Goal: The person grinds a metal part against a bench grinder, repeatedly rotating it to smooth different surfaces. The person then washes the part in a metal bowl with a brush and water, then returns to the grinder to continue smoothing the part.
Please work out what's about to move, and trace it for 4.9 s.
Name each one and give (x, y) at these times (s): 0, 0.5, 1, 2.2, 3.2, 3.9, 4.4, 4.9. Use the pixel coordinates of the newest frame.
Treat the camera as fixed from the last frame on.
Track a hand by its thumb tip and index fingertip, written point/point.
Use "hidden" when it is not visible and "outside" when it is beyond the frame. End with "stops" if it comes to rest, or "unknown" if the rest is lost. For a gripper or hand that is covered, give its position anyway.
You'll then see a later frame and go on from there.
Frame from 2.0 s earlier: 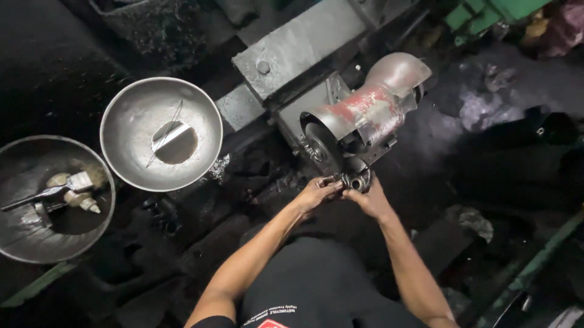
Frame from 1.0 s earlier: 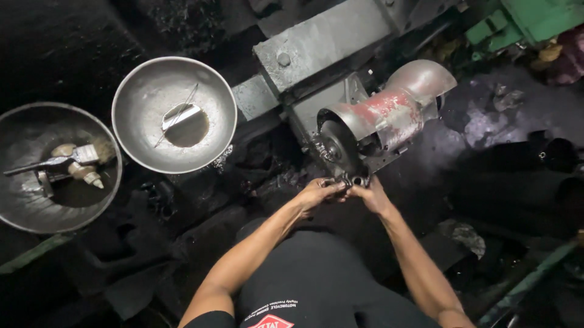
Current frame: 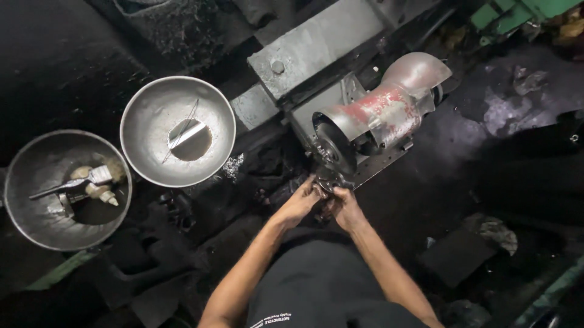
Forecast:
round steel crankshaft half: (333, 185) (346, 190) (365, 220) (359, 223) (345, 196) (350, 198) (347, 198) (359, 203)
left hand: (322, 188)/(327, 177) (337, 195)/(340, 193) (343, 230)/(356, 205) (334, 214)/(349, 218) (335, 202)/(341, 199) (334, 205)/(343, 199) (331, 197)/(340, 196) (342, 206)/(352, 197)
right hand: (337, 188)/(326, 183) (347, 197)/(337, 192) (371, 238)/(360, 211) (364, 245)/(357, 223) (346, 205)/(336, 198) (361, 205)/(345, 198) (357, 197)/(337, 190) (361, 216)/(351, 203)

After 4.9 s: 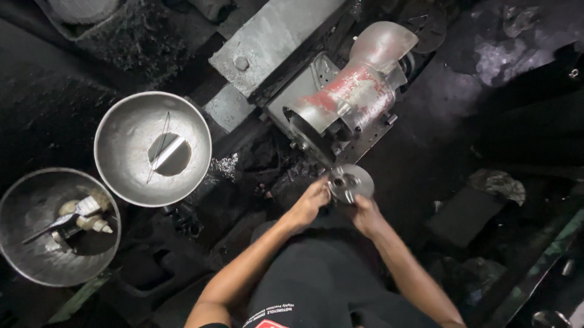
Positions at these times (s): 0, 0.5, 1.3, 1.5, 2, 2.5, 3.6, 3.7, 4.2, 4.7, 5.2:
round steel crankshaft half: (350, 184) (333, 173) (342, 178) (332, 173) (346, 174) (363, 193) (352, 180) (353, 196) (350, 168) (361, 156) (363, 161)
left hand: (331, 191)/(342, 180) (316, 175)/(326, 169) (326, 189)/(330, 175) (322, 178)/(327, 173) (335, 176)/(341, 170) (343, 199)/(354, 187) (331, 190)/(342, 174) (332, 205)/(346, 179) (333, 177)/(337, 170) (348, 168)/(352, 159) (343, 171)/(346, 166)
right hand: (355, 197)/(344, 185) (338, 174)/(324, 170) (350, 183)/(337, 175) (344, 174)/(325, 171) (356, 175)/(338, 170) (371, 212)/(364, 190) (345, 193)/(349, 176) (356, 216)/(355, 185) (343, 183)/(350, 151) (353, 176)/(356, 141) (355, 180)/(360, 152)

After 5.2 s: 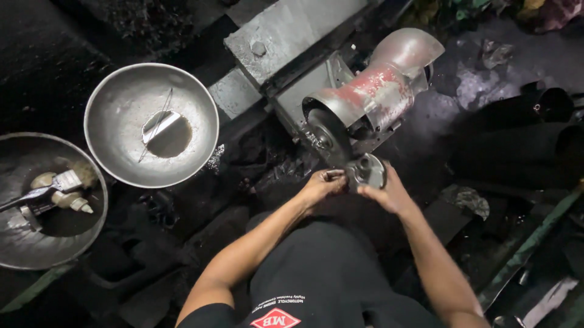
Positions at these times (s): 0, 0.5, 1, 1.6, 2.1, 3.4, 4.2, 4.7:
round steel crankshaft half: (367, 173) (358, 162) (362, 195) (365, 161) (362, 174) (355, 185) (352, 179) (357, 201)
left hand: (344, 180)/(347, 175) (340, 167)/(345, 163) (336, 190)/(343, 180) (345, 168)/(350, 166) (341, 178)/(346, 174) (343, 191)/(348, 178) (341, 178)/(339, 173) (340, 208)/(344, 185)
right hand: (361, 190)/(367, 164) (350, 173)/(352, 152) (350, 214)/(355, 182) (358, 175)/(368, 146) (356, 187)/(355, 167) (382, 182)/(363, 177) (373, 171)/(348, 164) (381, 178)/(348, 181)

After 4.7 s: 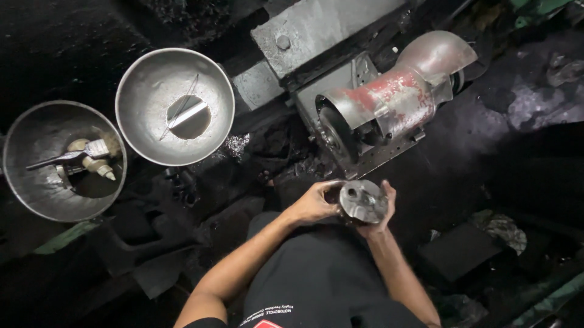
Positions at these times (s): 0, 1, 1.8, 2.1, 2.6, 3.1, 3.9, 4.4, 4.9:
round steel crankshaft half: (362, 201) (348, 166) (352, 177) (356, 168) (359, 168) (351, 197) (348, 169) (358, 192) (355, 173)
left hand: (343, 206)/(350, 184) (337, 162)/(340, 172) (333, 181)/(334, 169) (334, 170)/(337, 169) (344, 169)/(336, 174) (328, 209)/(338, 187) (346, 174)/(330, 169) (330, 205)/(336, 186) (339, 187)/(343, 183)
right hand: (390, 181)/(356, 180) (377, 167)/(344, 161) (385, 170)/(345, 176) (384, 154)/(351, 174) (382, 150)/(361, 178) (382, 181)/(346, 187) (384, 169)/(346, 171) (390, 190)/(359, 185) (387, 181)/(356, 179)

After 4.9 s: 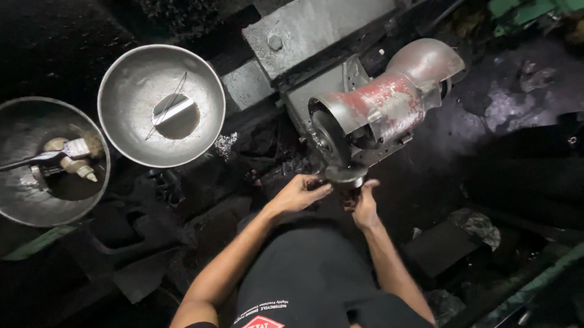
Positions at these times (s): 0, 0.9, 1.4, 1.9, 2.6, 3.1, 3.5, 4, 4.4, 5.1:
round steel crankshaft half: (346, 176) (345, 173) (361, 199) (343, 173) (349, 201) (339, 175) (343, 174) (360, 196) (347, 171) (351, 168)
left hand: (329, 190)/(334, 186) (347, 180)/(331, 176) (335, 199)/(343, 191) (328, 180)/(331, 182) (332, 192)/(343, 186) (321, 171)/(328, 178) (326, 172)/(330, 180) (338, 200)/(349, 189) (334, 180)/(327, 184) (339, 178)/(337, 179)
right hand: (376, 184)/(346, 181) (368, 168)/(344, 180) (358, 226)/(369, 190) (342, 181)/(348, 170) (354, 206)/(345, 203) (345, 183)/(336, 183) (349, 181)/(340, 187) (365, 201)/(357, 197) (353, 179)/(350, 188) (361, 174)/(364, 183)

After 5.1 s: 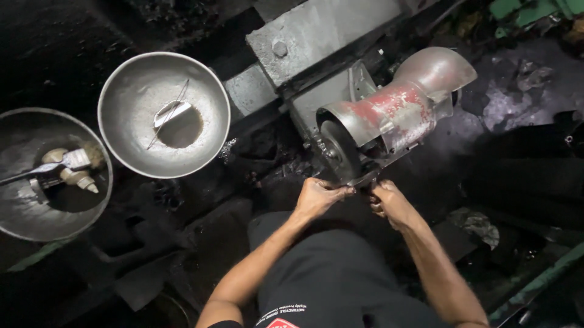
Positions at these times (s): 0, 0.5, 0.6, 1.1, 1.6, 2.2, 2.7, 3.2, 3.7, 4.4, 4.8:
round steel crankshaft half: (360, 179) (358, 214) (355, 219) (367, 187) (350, 178) (346, 191) (350, 177) (339, 178) (323, 193) (338, 196) (324, 205)
left hand: (348, 190)/(345, 191) (335, 222)/(344, 200) (334, 223)/(346, 200) (347, 185)/(351, 193) (330, 181)/(337, 184) (330, 199)/(340, 183) (338, 180)/(345, 181) (320, 195)/(329, 176) (314, 205)/(312, 191) (337, 204)/(336, 191) (328, 220)/(327, 201)
right hand: (369, 184)/(372, 194) (363, 235)/(367, 207) (355, 235)/(356, 214) (358, 200)/(360, 192) (344, 190)/(349, 180) (337, 207)/(332, 193) (347, 186)/(342, 183) (345, 183)/(341, 168) (330, 196)/(333, 216) (350, 195)/(348, 214) (339, 202)/(332, 218)

